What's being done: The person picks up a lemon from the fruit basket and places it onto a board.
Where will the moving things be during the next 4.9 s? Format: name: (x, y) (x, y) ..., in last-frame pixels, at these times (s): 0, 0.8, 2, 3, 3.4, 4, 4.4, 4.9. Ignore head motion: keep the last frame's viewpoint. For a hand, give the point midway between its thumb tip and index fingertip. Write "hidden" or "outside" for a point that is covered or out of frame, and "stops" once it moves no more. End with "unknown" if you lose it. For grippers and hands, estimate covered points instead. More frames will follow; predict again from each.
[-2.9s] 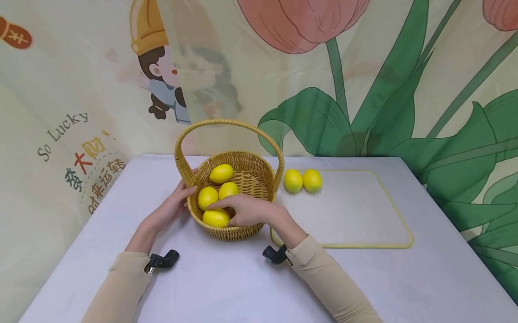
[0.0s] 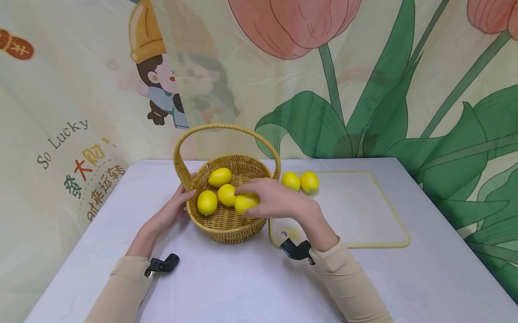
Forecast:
yellow lemon: (247, 204) (267, 189) (307, 166) (325, 169) (329, 173) (329, 180) stops
right hand: (239, 204) (258, 191) (300, 163) (320, 163) (325, 166) (325, 174) (328, 176) (330, 178)

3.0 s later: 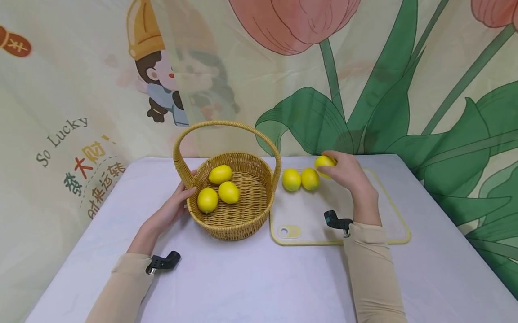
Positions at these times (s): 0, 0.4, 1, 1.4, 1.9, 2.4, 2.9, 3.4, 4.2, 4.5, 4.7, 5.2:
yellow lemon: (325, 166) (329, 170) (330, 177) (331, 178) (333, 178) (333, 180) (337, 177) (331, 179) stops
right hand: (321, 160) (325, 163) (326, 171) (328, 173) (331, 175) (331, 170) (333, 172) (327, 175) (325, 173) (327, 168) (327, 165) (322, 155)

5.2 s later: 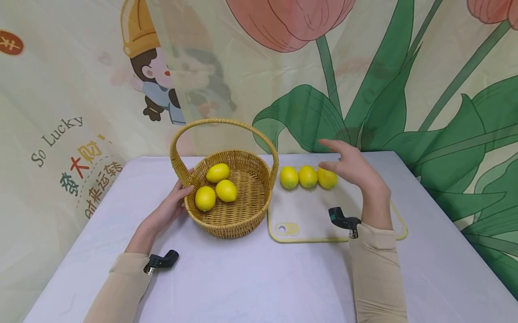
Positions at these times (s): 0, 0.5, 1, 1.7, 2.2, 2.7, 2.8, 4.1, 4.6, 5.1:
right hand: (319, 153) (311, 148) (290, 147) (254, 169) (233, 185) (229, 189) (229, 190) (224, 195) stops

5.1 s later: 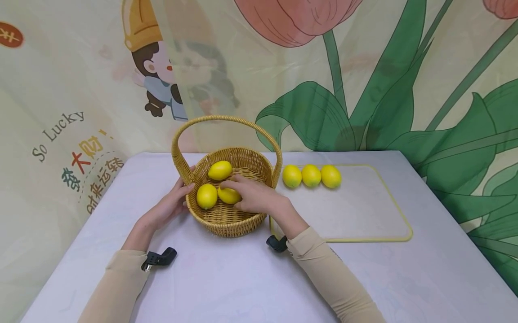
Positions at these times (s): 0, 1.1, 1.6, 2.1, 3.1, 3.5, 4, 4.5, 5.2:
yellow lemon: (229, 192) (236, 196) (240, 197) (243, 199) (263, 191) (276, 191) (288, 188) (291, 194) (296, 204)
right hand: (226, 198) (230, 197) (238, 196) (240, 198) (258, 194) (270, 196) (283, 193) (287, 196) (291, 204)

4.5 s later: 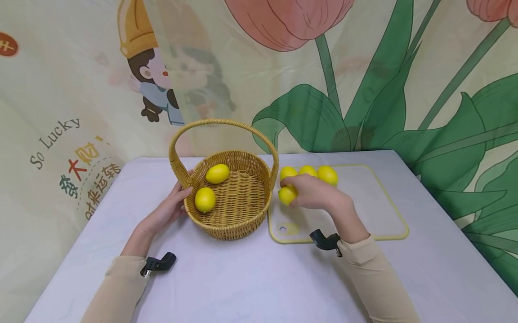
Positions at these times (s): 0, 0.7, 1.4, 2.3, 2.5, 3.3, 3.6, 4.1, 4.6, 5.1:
yellow lemon: (289, 195) (293, 205) (290, 201) stops
right hand: (285, 197) (288, 205) (283, 199) (281, 200) (281, 197) (283, 191) (282, 190) (272, 189) (251, 192) (241, 198)

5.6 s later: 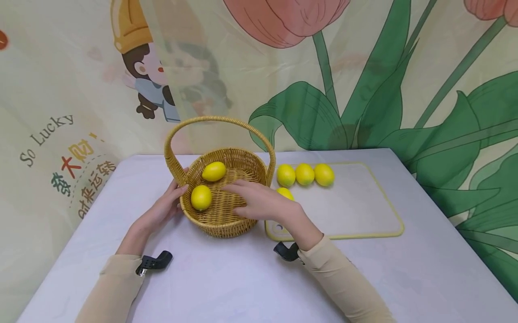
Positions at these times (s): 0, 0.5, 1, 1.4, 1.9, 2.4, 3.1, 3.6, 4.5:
yellow lemon: (201, 197) (201, 197) (201, 197) (201, 198) (201, 201) (205, 211) (210, 213) (215, 214) (221, 209)
right hand: (225, 200) (213, 203) (208, 202) (203, 201) (206, 204) (203, 212) (207, 215) (208, 217) (214, 210)

